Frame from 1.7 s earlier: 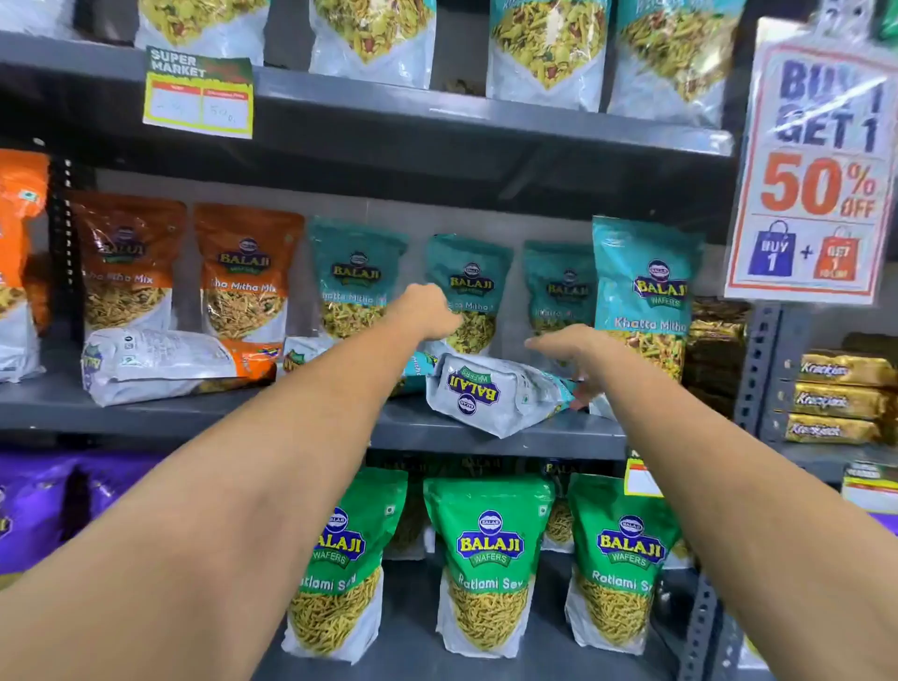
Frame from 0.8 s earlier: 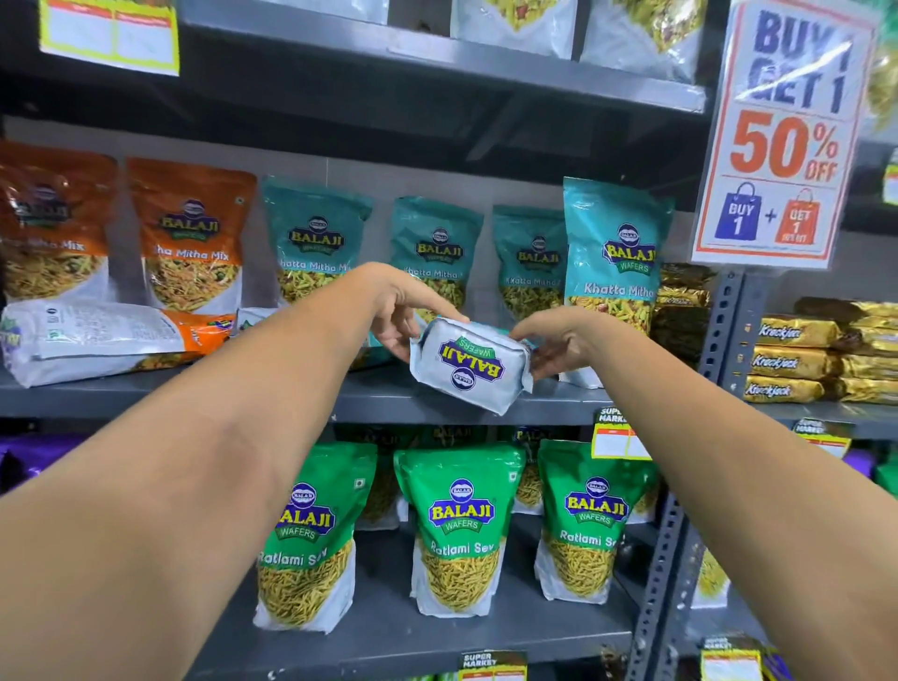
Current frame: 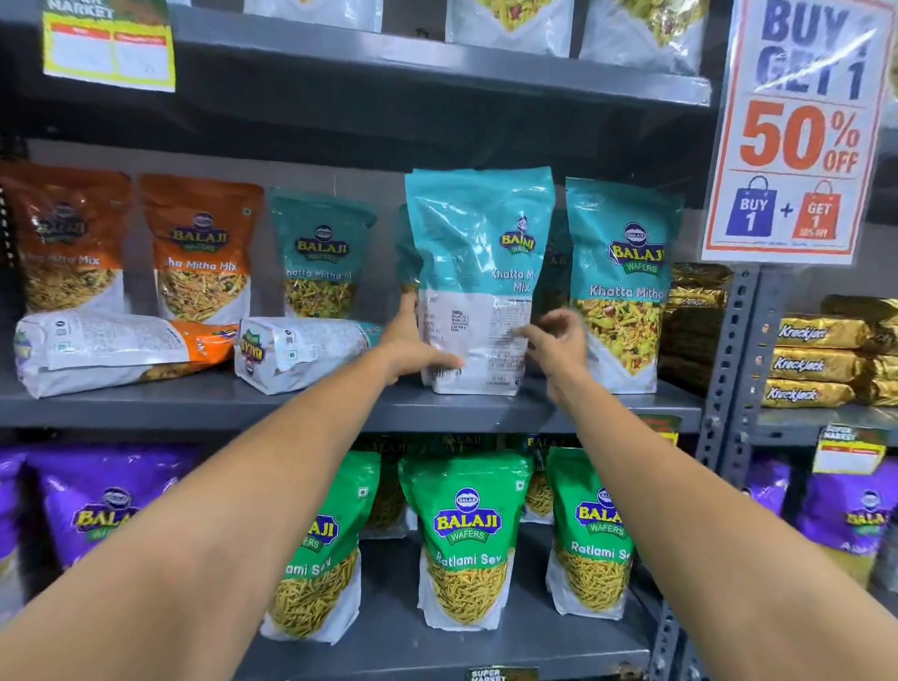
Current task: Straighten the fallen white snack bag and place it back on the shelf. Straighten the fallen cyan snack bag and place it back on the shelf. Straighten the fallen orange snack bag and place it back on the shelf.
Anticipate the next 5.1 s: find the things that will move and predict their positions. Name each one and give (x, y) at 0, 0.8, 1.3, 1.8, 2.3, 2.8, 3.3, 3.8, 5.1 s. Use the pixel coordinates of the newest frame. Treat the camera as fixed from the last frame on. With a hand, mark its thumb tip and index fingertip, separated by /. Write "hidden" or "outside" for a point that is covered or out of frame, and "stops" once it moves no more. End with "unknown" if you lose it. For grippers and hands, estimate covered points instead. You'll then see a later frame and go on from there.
cyan Balaji Khatta Mitha snack bag: (306, 351) (306, 351) (306, 351) (248, 346) (192, 339) (238, 262) (249, 261) (271, 261) (263, 261)
orange Balaji Tikha Mitha snack bag: (121, 352) (121, 352) (121, 352) (121, 352) (121, 352) (121, 352) (121, 352) (121, 352) (153, 364)
left hand: (465, 363)/(420, 303) (464, 356)/(453, 333) (400, 277)/(392, 285) (296, 331)/(277, 343) (289, 330)/(280, 338) (294, 339)/(277, 296) (277, 340)/(281, 318) (267, 355)/(276, 333) (98, 333)/(83, 345)
right hand: (514, 331)/(541, 316) (519, 323)/(519, 323) (510, 309)/(561, 304) (353, 321)/(375, 336) (327, 335)/(335, 332) (330, 346)/(349, 313) (333, 335)/(337, 331) (327, 308)/(347, 314) (135, 333)/(151, 332)

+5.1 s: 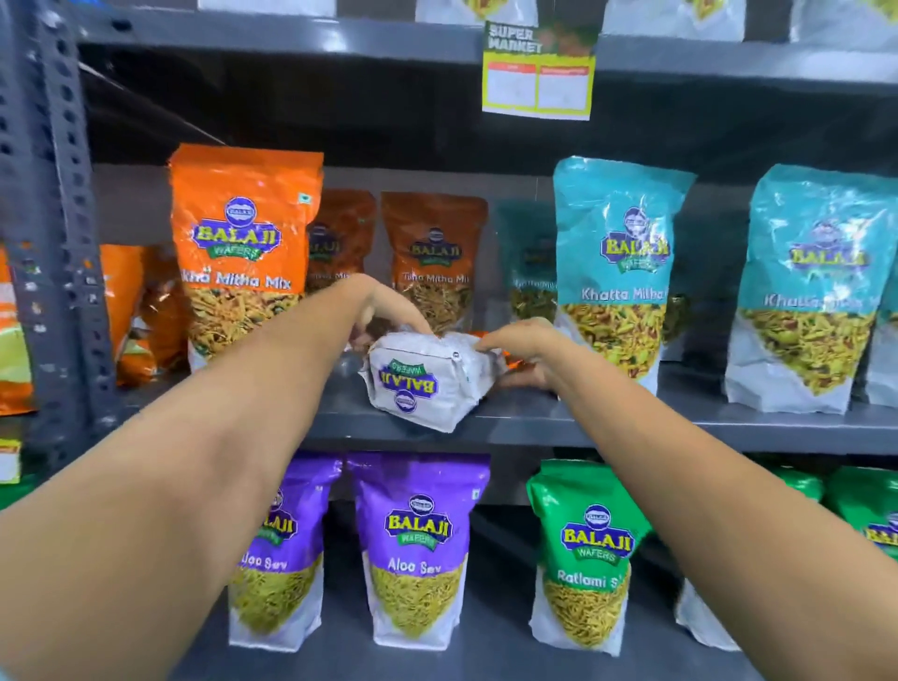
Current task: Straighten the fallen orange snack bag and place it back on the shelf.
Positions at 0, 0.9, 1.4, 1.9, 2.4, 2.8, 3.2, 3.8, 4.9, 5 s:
orange Balaji Tikha Mitha snack bag: (435, 376) (431, 280) (424, 276) (423, 277) (424, 277) (426, 279) (426, 275) stops
left hand: (436, 350)/(416, 362) (401, 327)/(378, 318) (383, 317)/(397, 331) (342, 285)/(356, 293) (366, 285)/(369, 285) (348, 278)/(357, 280) (343, 231)/(349, 233) (361, 373)/(363, 373) (365, 295)/(370, 296) (364, 296)/(361, 302)
right hand: (472, 350)/(482, 349) (489, 297)/(468, 306) (461, 335)/(461, 333) (447, 313)/(468, 335) (486, 291)/(480, 296) (491, 295)/(487, 299) (496, 227)/(493, 234) (472, 366)/(475, 367) (475, 305)/(466, 317) (485, 308)/(480, 327)

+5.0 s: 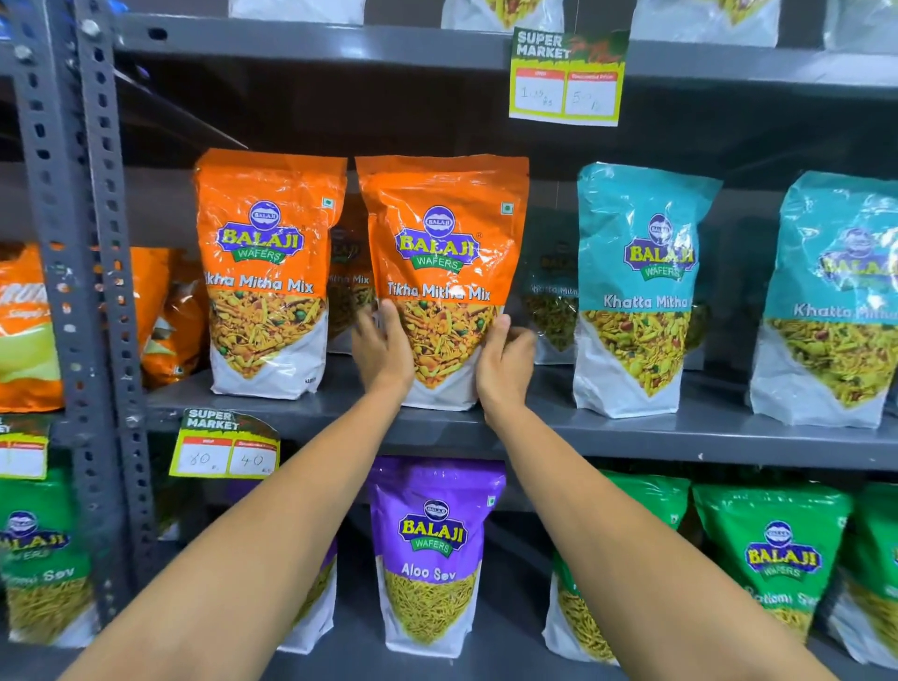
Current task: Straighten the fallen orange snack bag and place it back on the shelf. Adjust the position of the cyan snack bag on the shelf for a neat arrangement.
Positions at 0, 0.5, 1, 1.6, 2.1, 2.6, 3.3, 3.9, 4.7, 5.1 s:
cyan Balaji Khatta Mitha snack bag: (831, 302) (831, 302) (831, 302) (831, 302) (831, 302) (831, 302) (831, 302) (831, 302) (816, 301) (797, 300)
cyan Balaji Khatta Mitha snack bag: (640, 291) (640, 291) (619, 294) (605, 292) (603, 291) (604, 292) (618, 292) (609, 292) stops
left hand: (385, 302)/(381, 307) (542, 343)/(534, 365) (569, 331)/(551, 329) (543, 371)/(538, 371) (545, 281)/(547, 281) (537, 278)/(533, 285) (608, 297)/(576, 309) (585, 312)/(561, 334) (797, 345)/(735, 340) (732, 378)/(736, 373)
right hand: (506, 315)/(500, 334) (678, 360)/(661, 372) (658, 339)/(652, 365) (659, 362)/(654, 367) (664, 274)/(655, 273) (679, 272)/(662, 279) (685, 305)/(626, 333) (698, 334)/(676, 363) (867, 350)/(835, 356) (849, 376)/(850, 381)

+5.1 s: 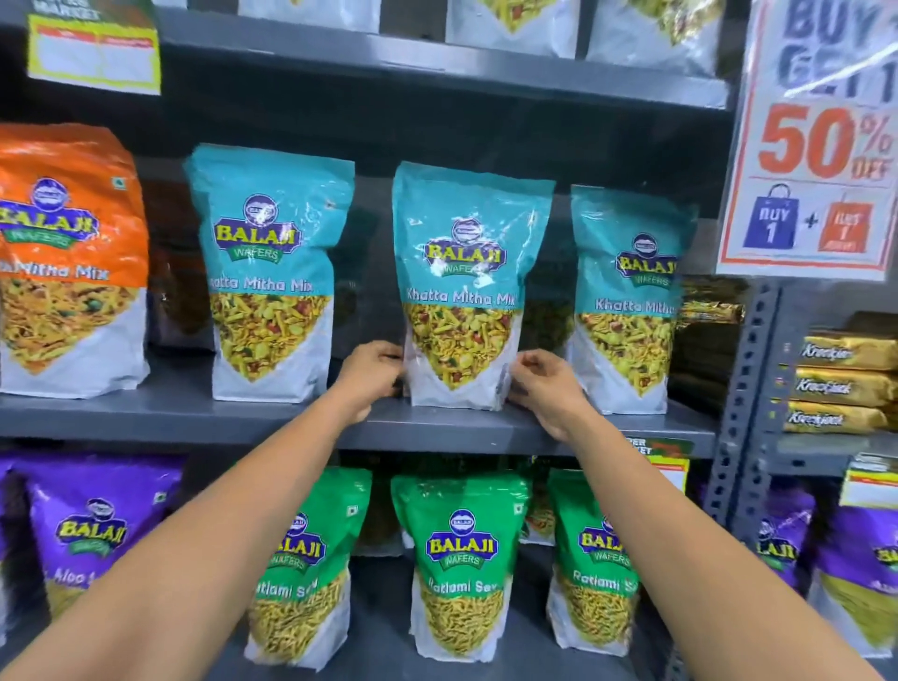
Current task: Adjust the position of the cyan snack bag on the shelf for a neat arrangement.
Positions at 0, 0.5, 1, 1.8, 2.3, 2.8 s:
left hand: (410, 364)/(413, 360) (399, 372)/(398, 370) (397, 295)/(394, 292) (432, 291)/(422, 291) (437, 311)/(420, 325) (619, 370)/(567, 346)
right hand: (511, 362)/(511, 366) (509, 370)/(512, 373) (524, 276)/(524, 283) (501, 299)/(492, 307) (595, 324)/(587, 337) (673, 330)/(674, 352)

